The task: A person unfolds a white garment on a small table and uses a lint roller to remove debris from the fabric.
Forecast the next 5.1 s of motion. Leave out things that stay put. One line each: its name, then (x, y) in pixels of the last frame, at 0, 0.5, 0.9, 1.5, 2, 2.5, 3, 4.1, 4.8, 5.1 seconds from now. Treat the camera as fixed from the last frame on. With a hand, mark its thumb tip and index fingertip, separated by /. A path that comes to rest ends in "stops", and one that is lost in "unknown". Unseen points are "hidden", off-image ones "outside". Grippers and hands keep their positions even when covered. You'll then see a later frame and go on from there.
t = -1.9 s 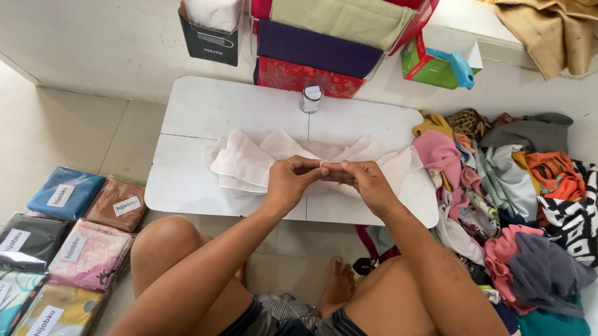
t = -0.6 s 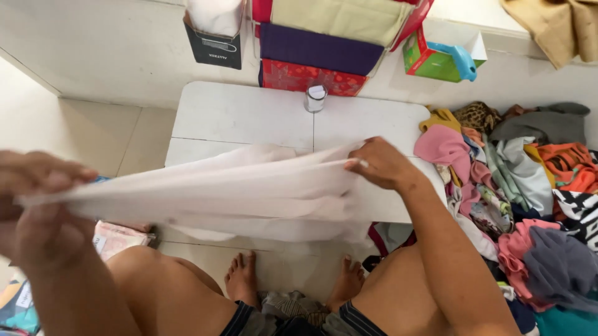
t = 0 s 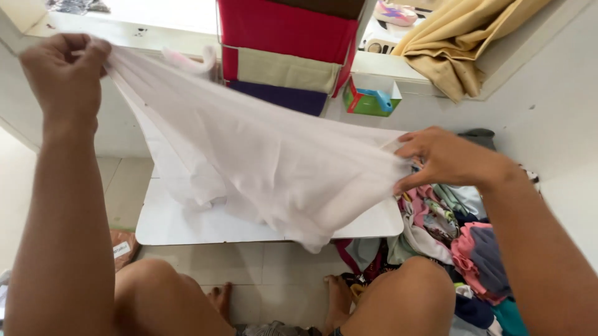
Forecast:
pale white scarf: (271, 159) (250, 179) (243, 182) (243, 181) (241, 185) (234, 191) (240, 190) (236, 190) (232, 193) (232, 188)
left hand: (107, 42)/(104, 46) (118, 98)/(121, 102) (125, 105)/(124, 107) (122, 106)/(116, 107) (117, 105)/(116, 107) (131, 115)/(130, 117) (127, 117)/(125, 119) (116, 117)/(115, 118) (112, 117)/(112, 118) (117, 110)/(115, 111)
right hand: (394, 193)/(402, 181) (346, 220)/(364, 198) (338, 218)/(339, 221) (340, 206)/(341, 210) (341, 238)/(341, 229) (333, 257)/(334, 247) (335, 225)/(327, 241) (328, 220)/(343, 210) (331, 246)/(340, 227) (331, 239)/(334, 238)

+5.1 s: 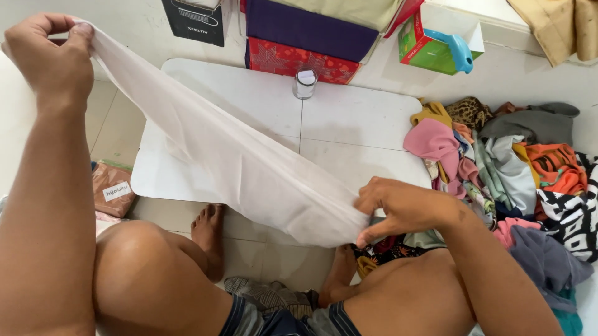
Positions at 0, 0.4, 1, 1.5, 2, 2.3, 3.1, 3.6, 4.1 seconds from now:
pale white scarf: (235, 159) (233, 172) (241, 164) (239, 170) (249, 150) (259, 150) (280, 135) (277, 141) (285, 138)
left hand: (86, 25)/(83, 26) (110, 37)/(107, 40) (98, 35)/(96, 37) (116, 35)/(115, 37) (73, 28)/(70, 29) (89, 32)/(85, 33) (97, 13)/(94, 16) (92, 23)/(88, 24) (116, 18)/(113, 21)
right hand: (356, 248)/(360, 245) (368, 290)/(375, 255) (362, 220)/(359, 221) (356, 258)/(371, 264) (379, 171)/(385, 161) (384, 210)/(398, 199) (457, 130)/(459, 125) (436, 157)/(437, 161) (439, 135)/(451, 100)

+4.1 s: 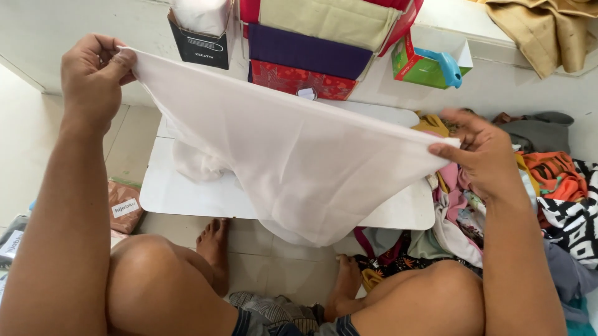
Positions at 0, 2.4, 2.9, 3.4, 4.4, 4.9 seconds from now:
pale white scarf: (285, 154) (302, 205) (321, 128) (332, 58) (294, 173) (292, 162)
left hand: (130, 50)/(128, 53) (69, 153)/(85, 157) outside outside (181, 147)/(181, 152) (206, 116)/(204, 115)

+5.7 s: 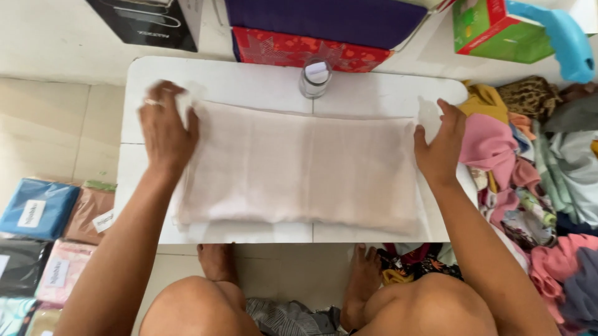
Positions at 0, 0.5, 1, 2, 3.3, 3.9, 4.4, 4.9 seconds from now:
blue lint roller: (553, 23) (553, 23) (553, 23) (553, 23) (566, 87) (403, 157) (399, 148) (400, 165)
left hand: (190, 110)/(181, 92) (233, 197)/(227, 151) (231, 241)/(232, 180) (236, 189)/(231, 136) (264, 215)/(268, 186) (218, 199)/(224, 182) (221, 205)/(221, 186) (199, 224)/(206, 210)
right hand: (421, 126)/(441, 99) (362, 191)/(375, 151) (362, 230)/(367, 177) (358, 195)/(370, 143) (589, 175)/outside (427, 188)/(433, 162) (419, 188)/(428, 160) (418, 204)/(423, 176)

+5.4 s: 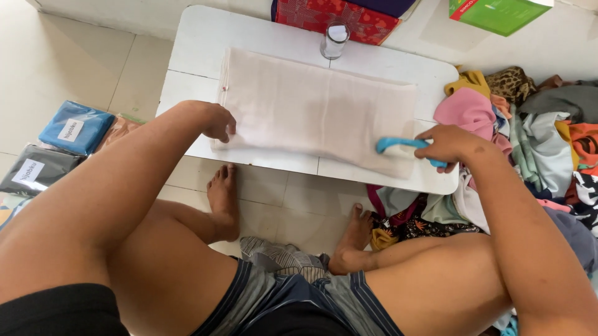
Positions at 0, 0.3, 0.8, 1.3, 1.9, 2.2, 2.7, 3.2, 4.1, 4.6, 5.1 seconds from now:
blue lint roller: (396, 140) (395, 136) (318, 137) (408, 158) (391, 146) (351, 139) (246, 126) (236, 128) (330, 120) (412, 134) (319, 108)
left hand: (225, 137)/(231, 129) (228, 134)/(231, 129) (238, 146)/(244, 130) (217, 146)/(226, 129) (208, 129)/(220, 130) (213, 148)/(220, 139) (209, 112)/(218, 106) (215, 98)/(222, 84) (215, 136)/(230, 112) (217, 122)/(225, 99) (223, 108)/(223, 95)
right hand: (415, 154)/(421, 142) (419, 153)/(414, 136) (354, 147)/(333, 130) (452, 169)/(429, 153) (432, 152)/(405, 139) (381, 142)/(359, 130) (270, 128)/(249, 116) (250, 125)/(233, 119) (359, 120)/(338, 106) (442, 138)/(424, 124) (344, 109)/(325, 96)

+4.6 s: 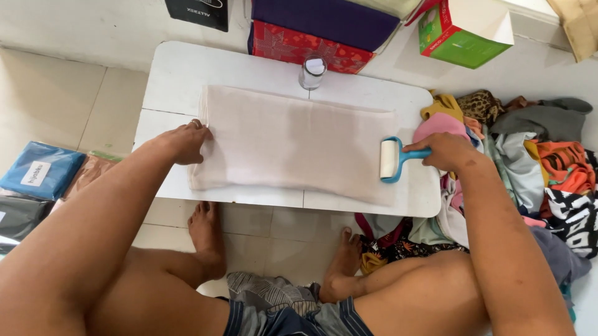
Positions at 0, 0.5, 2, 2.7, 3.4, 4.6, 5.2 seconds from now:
blue lint roller: (394, 159) (299, 139) (403, 132) (268, 106) (263, 106) (323, 137) (218, 130)
left hand: (198, 160)/(206, 135) (204, 145)/(203, 131) (215, 148)/(215, 128) (203, 131)/(208, 119) (204, 154)/(208, 143) (204, 132)/(207, 127) (195, 133)/(204, 122)
right hand: (424, 166)/(405, 152) (327, 143)/(307, 130) (434, 134)/(413, 121) (297, 106)/(277, 95) (285, 108)/(270, 96) (346, 138)/(332, 128) (246, 136)/(229, 124)

